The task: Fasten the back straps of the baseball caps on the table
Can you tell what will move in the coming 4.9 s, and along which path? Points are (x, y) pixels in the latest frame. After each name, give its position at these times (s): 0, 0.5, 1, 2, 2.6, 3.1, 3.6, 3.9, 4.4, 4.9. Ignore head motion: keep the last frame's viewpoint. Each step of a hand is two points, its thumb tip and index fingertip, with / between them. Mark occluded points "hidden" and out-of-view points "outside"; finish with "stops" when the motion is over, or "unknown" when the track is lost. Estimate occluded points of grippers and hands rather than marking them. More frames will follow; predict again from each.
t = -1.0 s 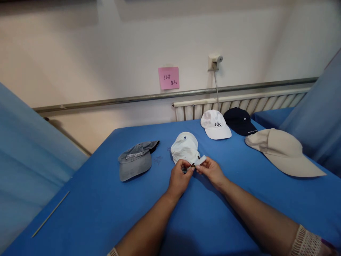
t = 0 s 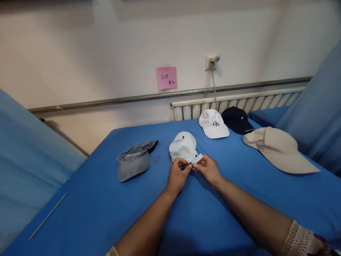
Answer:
pale blue baseball cap with small dark logo: (183, 148) (183, 148) (183, 148) (185, 148) (185, 148) (185, 149) (185, 149) (184, 148) (184, 150) (188, 155)
left hand: (192, 165)/(187, 165) (191, 165)/(187, 164) (191, 166)/(190, 159) (191, 164)/(189, 162) (192, 164)/(188, 163) (190, 163)/(187, 163) (194, 168)/(189, 159) (187, 163)/(184, 156) (184, 165)/(185, 158) (177, 164)/(180, 155)
right hand: (193, 164)/(197, 162) (192, 164)/(198, 162) (192, 164)/(198, 162) (191, 165)/(194, 168) (191, 165)/(194, 169) (193, 164)/(192, 169) (193, 164)/(193, 171) (193, 165)/(192, 164) (195, 162)/(192, 159) (194, 169)/(192, 160)

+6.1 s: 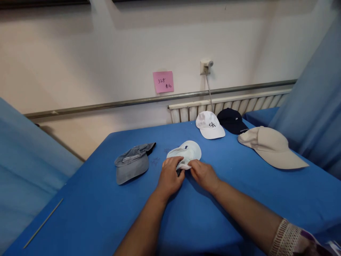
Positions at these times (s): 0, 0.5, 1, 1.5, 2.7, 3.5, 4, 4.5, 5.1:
left hand: (183, 171)/(184, 160) (183, 170)/(184, 164) (184, 167)/(181, 165) (180, 166)/(179, 166) (183, 164)/(182, 168) (188, 167)/(187, 166) (190, 172)/(191, 169) (190, 171)/(192, 167) (196, 176)/(194, 164)
right hand: (193, 168)/(188, 167) (193, 171)/(189, 169) (191, 175)/(185, 172) (192, 173)/(186, 168) (196, 164)/(198, 166) (194, 165)/(199, 164) (194, 166)/(198, 164) (194, 166)/(197, 164) (196, 160)/(200, 159)

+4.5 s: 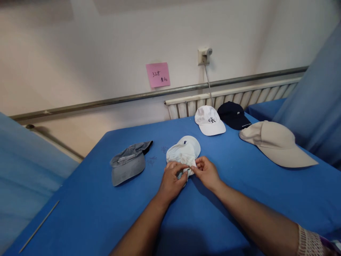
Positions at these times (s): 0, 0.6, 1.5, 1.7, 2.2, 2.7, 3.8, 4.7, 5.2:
pale blue baseball cap with small dark logo: (183, 154) (184, 153) (182, 154) (183, 155) (183, 155) (182, 156) (184, 154) (189, 159) (187, 161)
left hand: (186, 173)/(189, 168) (192, 178)/(191, 165) (188, 172)/(188, 167) (188, 171)/(188, 166) (185, 167)/(185, 170) (186, 168)/(187, 170) (181, 176)/(185, 173) (186, 176)/(188, 170) (178, 164)/(177, 163)
right hand: (191, 166)/(195, 164) (193, 161)/(198, 159) (191, 166)/(190, 165) (191, 164)/(192, 166) (189, 171)/(189, 167) (193, 166)/(190, 164) (197, 167)/(195, 165) (205, 159)/(201, 156) (195, 162)/(192, 160)

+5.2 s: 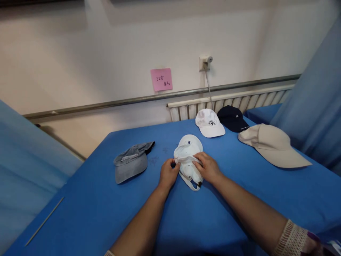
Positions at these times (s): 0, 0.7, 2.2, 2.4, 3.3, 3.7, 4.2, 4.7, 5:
pale blue baseball cap with small dark logo: (189, 160) (192, 165) (190, 174) (190, 174) (191, 179) (191, 179) (198, 175) (196, 179) (193, 177)
left hand: (180, 163)/(179, 162) (188, 167)/(188, 159) (183, 163)/(183, 162) (181, 162)/(181, 161) (183, 164)/(184, 165) (183, 163)/(182, 164) (187, 168)/(189, 166) (189, 170)/(189, 170) (177, 161)/(175, 161)
right hand: (196, 161)/(193, 159) (195, 160)/(193, 161) (190, 168)/(187, 166) (194, 164)/(193, 164) (194, 168)/(191, 166) (195, 166)/(193, 165) (203, 155)/(204, 154) (198, 158)/(199, 157) (204, 155)/(205, 155)

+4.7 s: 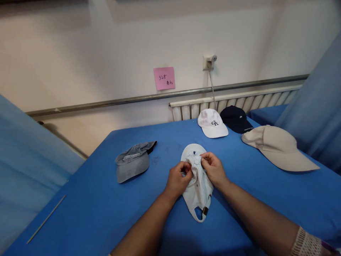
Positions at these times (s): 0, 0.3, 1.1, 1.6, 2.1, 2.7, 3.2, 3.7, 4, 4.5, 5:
pale blue baseball cap with small dark logo: (198, 181) (195, 178) (193, 178) (190, 182) (188, 180) (190, 181) (178, 172) (180, 177) (191, 171) (245, 155) (248, 155)
left hand: (191, 171)/(191, 171) (179, 162)/(177, 162) (177, 161)/(174, 161) (175, 161)/(173, 161) (169, 157)/(168, 158) (184, 172)/(187, 166) (164, 159)/(166, 156) (161, 164)/(164, 162) (164, 162)/(166, 164) (173, 165)/(176, 166) (177, 169)/(182, 168)
right hand: (201, 158)/(202, 158) (207, 156)/(207, 156) (204, 173)/(212, 174) (210, 166)/(214, 171) (205, 156)/(204, 155) (205, 153)/(205, 149) (206, 153)/(208, 157) (206, 160)/(210, 162) (224, 164)/(225, 166) (273, 175)/(277, 178) (269, 174)/(272, 177)

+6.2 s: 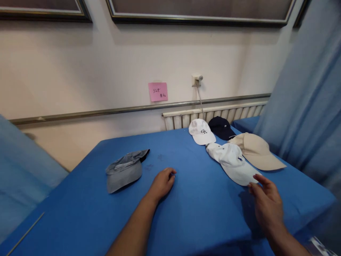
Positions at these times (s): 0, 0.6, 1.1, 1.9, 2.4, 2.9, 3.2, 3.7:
gray baseball cap with white lettering: (125, 170) (124, 169) (138, 166) (170, 166) (168, 164) (177, 168) (181, 165) (185, 162)
left hand: (174, 177)/(177, 175) (143, 166)/(134, 163) (149, 167)/(148, 166) (156, 166)/(161, 165) (174, 169)/(176, 170) (173, 176)/(173, 176) (171, 167)/(170, 169) (183, 180)/(186, 168)
right hand: (251, 183)/(256, 176) (186, 172)/(183, 170) (185, 170)/(184, 169) (192, 163)/(189, 161) (188, 167)/(186, 166) (189, 170)/(183, 166) (187, 162)/(189, 164) (192, 158)/(192, 160)

